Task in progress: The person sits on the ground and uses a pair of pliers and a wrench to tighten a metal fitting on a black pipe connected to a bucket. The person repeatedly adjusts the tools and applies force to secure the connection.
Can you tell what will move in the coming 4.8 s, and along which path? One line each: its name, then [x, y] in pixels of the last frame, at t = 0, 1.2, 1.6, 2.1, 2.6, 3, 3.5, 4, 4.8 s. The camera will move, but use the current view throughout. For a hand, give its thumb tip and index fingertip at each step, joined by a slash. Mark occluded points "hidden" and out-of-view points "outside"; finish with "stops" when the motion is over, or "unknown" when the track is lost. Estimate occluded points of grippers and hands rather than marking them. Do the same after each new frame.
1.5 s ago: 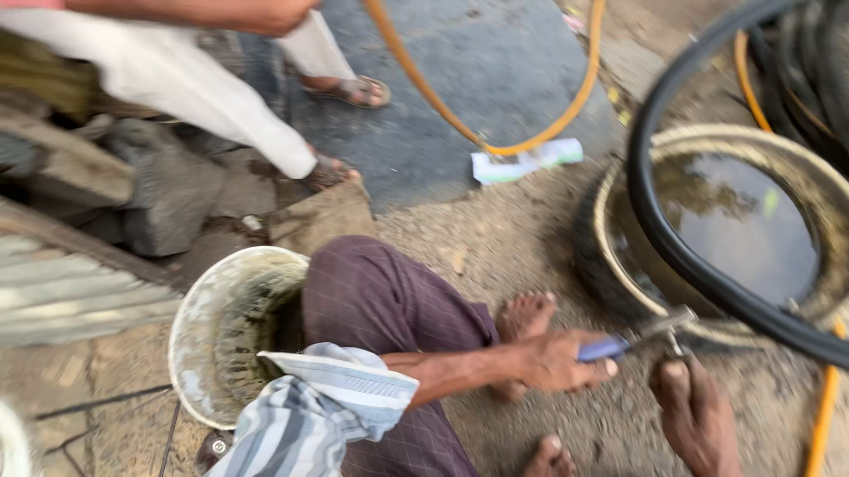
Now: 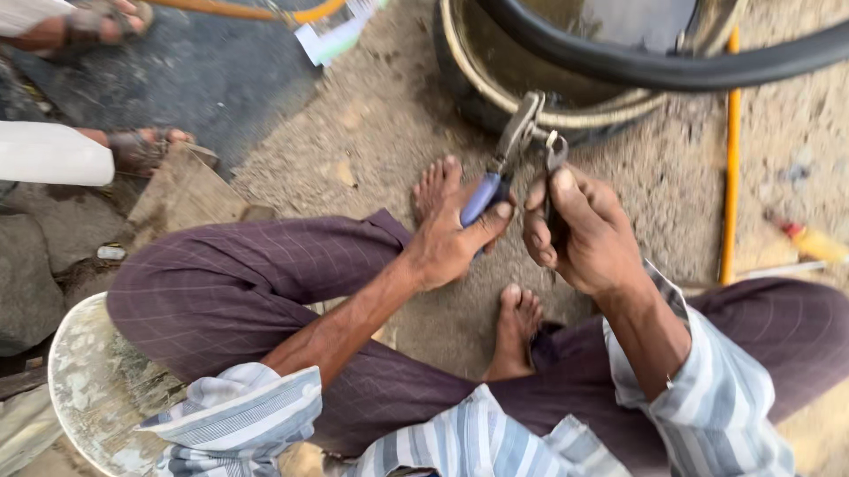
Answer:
blue-handled pliers: [500, 164] [494, 163] [498, 169] [503, 175] [508, 184] [496, 188] [502, 189] [500, 184] [503, 170]
small open-ended wrench: [553, 179] [543, 184] [547, 188] [552, 185] [564, 181] [552, 182] [556, 183] [552, 175] [555, 159]
small metal fitting with nut: [543, 135] [534, 134] [539, 140] [545, 146] [558, 156] [543, 158] [550, 161] [546, 153] [551, 139]
left hand: [502, 209]/[504, 202] [503, 211]/[504, 198] [506, 213]/[506, 193] [491, 227]/[503, 191] [491, 232]/[505, 201] [490, 239]/[506, 219] [484, 241]/[499, 230] [486, 236]/[498, 227] [487, 226]/[499, 203]
right hand: [567, 176]/[538, 205] [562, 171]/[537, 206] [566, 174]/[541, 209] [569, 184]/[540, 213] [575, 193]/[549, 215] [559, 204]/[540, 216] [554, 205]/[538, 215] [548, 198]/[534, 208] [553, 179]/[538, 196]

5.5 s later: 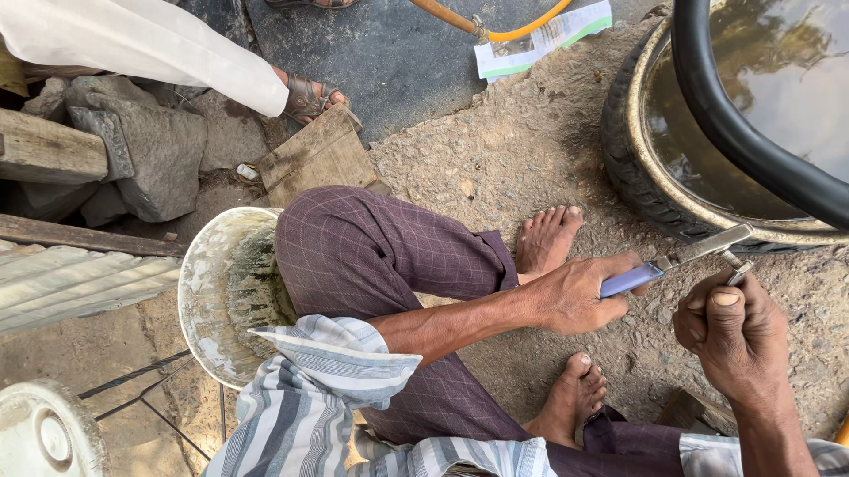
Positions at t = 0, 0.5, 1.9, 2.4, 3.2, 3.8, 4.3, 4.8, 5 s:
blue-handled pliers: [663, 262] [664, 263] [656, 260] [647, 232] [640, 244] [643, 248] [642, 253] stops
small open-ended wrench: [735, 278] [736, 278] [721, 276] [728, 293] [738, 287] [749, 298] [741, 303] stops
small metal fitting with nut: [731, 258] [732, 260] [722, 252] [705, 213] [711, 244] [704, 252] [691, 257] stops
left hand: [622, 305]/[640, 290] [623, 307]/[641, 291] [620, 304]/[633, 290] [626, 292]/[642, 281] [601, 273]/[614, 226] stops
right hand: [726, 293]/[697, 304] [728, 295]/[698, 309] [721, 286]/[687, 300] [744, 288]/[695, 280] [740, 305]/[737, 284] [764, 309]/[751, 294] [759, 316]/[747, 309] stops

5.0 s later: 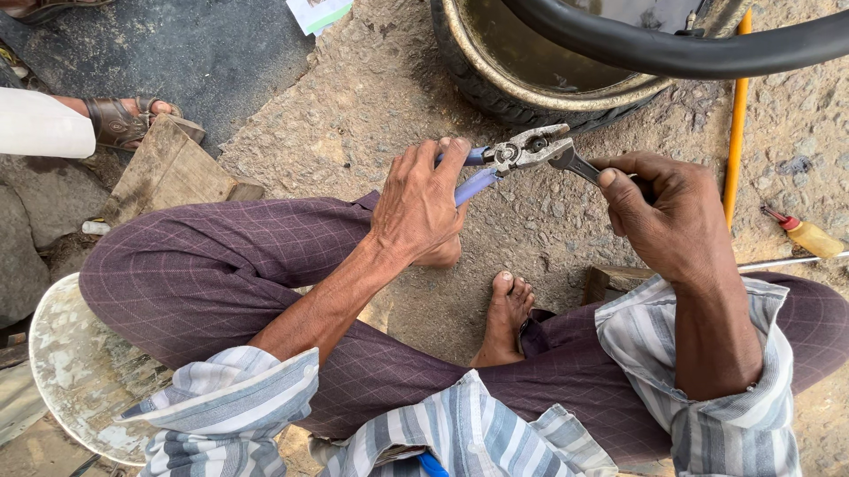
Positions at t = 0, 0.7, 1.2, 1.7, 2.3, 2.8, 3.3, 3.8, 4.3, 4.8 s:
blue-handled pliers: [497, 158] [497, 161] [490, 154] [492, 154] [478, 150] [464, 154] [462, 153] [458, 153] [500, 150] [506, 172]
small open-ended wrench: [589, 172] [581, 181] [589, 174] [576, 173] [564, 167] [539, 160] [531, 158] [526, 162] [594, 161] [600, 200]
small metal fitting with nut: [539, 143] [539, 148] [535, 138] [532, 143] [521, 133] [501, 137] [498, 135] [496, 137] [560, 141] [560, 162]
left hand: [473, 192]/[465, 143] [467, 192]/[466, 148] [478, 178]/[462, 145] [473, 176]/[460, 140] [469, 174]/[453, 143] [449, 177]/[443, 145] [444, 178]/[436, 142] [443, 178]/[437, 144] [466, 183]/[467, 164] [466, 210]/[485, 182]
right hand: [605, 176]/[596, 171] [586, 192]/[582, 178] [599, 190]/[588, 173] [585, 185]/[578, 172] [576, 177]/[563, 147] [552, 153]/[528, 142] [546, 148]/[521, 137] [541, 155]/[519, 143] [611, 169]/[593, 189] [611, 204]/[596, 207]

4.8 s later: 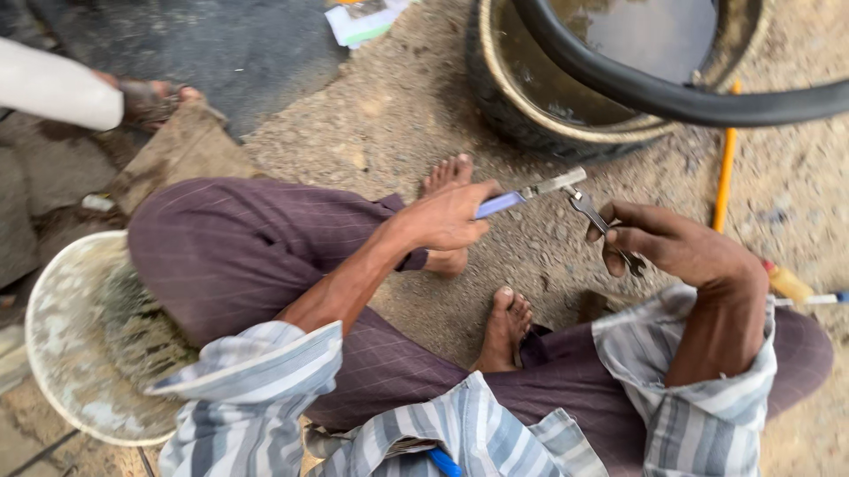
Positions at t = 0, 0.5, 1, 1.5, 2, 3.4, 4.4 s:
blue-handled pliers: [520, 196] [515, 167] [514, 171] [519, 171] [520, 167] [542, 122] outside
small open-ended wrench: [606, 231] [644, 224] [606, 172] [576, 172] [592, 169] [640, 140] [600, 232]
small metal fitting with nut: [572, 192] [566, 150] [561, 146] [559, 152] [561, 162] [599, 119] hidden
left hand: [479, 227]/[498, 203] [482, 217]/[498, 205] [487, 226]/[506, 209] [501, 224]/[513, 179] [490, 203]/[512, 152] [499, 166]/[506, 129] [540, 38]/[536, 42]
right hand: [617, 235]/[602, 237] [639, 209]/[614, 217] [573, 160]/[592, 141] [555, 167]/[571, 172] [562, 166]/[568, 164] [603, 127]/[606, 120] [582, 231]/[605, 199]

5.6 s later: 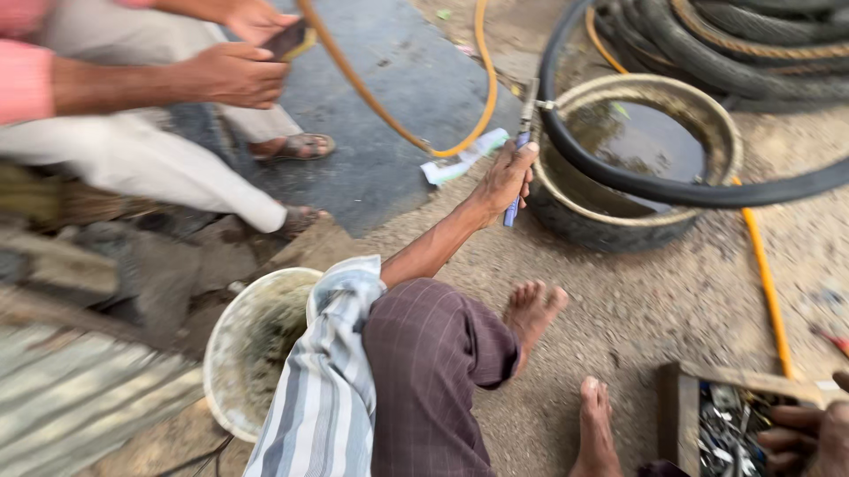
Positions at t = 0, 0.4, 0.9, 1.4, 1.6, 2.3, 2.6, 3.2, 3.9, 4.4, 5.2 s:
blue-handled pliers: [523, 139] [553, 241] [560, 274] [559, 284] stops
small open-ended wrench: hidden [711, 361] [656, 360] [626, 330] [622, 294] [593, 251] [590, 248] [583, 253] [574, 259] [567, 256] [587, 254]
small metal fitting with nut: [545, 105] [564, 211] [574, 250] [575, 267] [577, 269] [573, 265] stops
left hand: [534, 147]/[530, 160] [572, 249]/[563, 252] [576, 292]/[558, 283] [565, 309]/[560, 299] [566, 301]/[563, 294] [564, 293]/[556, 287] [563, 294]/[556, 287] [562, 294]/[555, 288] [560, 293]/[556, 288] [560, 294]/[553, 284] [559, 296]/[549, 287]
right hand: [780, 391]/[812, 371] [704, 371]/[718, 367] [659, 372]/[665, 360] [636, 340]/[637, 342] [631, 306]/[636, 295] [616, 248]/[602, 247] [614, 244]/[599, 244] [606, 246]/[594, 247] [584, 261]/[579, 257] [562, 291]/[573, 265] [604, 245]/[597, 250]

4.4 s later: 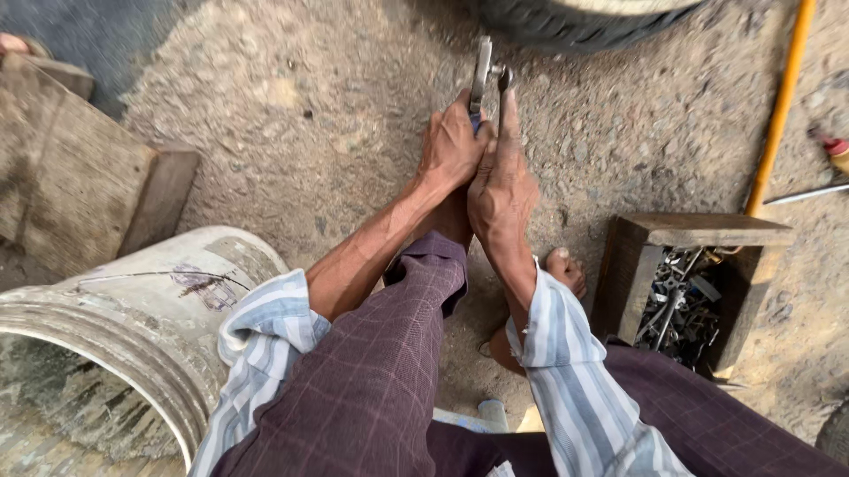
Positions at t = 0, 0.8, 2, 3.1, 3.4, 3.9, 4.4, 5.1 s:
small open-ended wrench: [505, 85] [539, 81] [510, 103] [531, 52] [524, 55] [514, 64] [515, 72] [520, 81]
right hand: [493, 145]/[513, 104] [571, 65]/[557, 70] [506, 133]/[521, 100] [580, 19]/[555, 36] [558, 20]/[541, 33] [550, 36]/[537, 55] [552, 40]/[530, 55] [557, 58]/[536, 67]

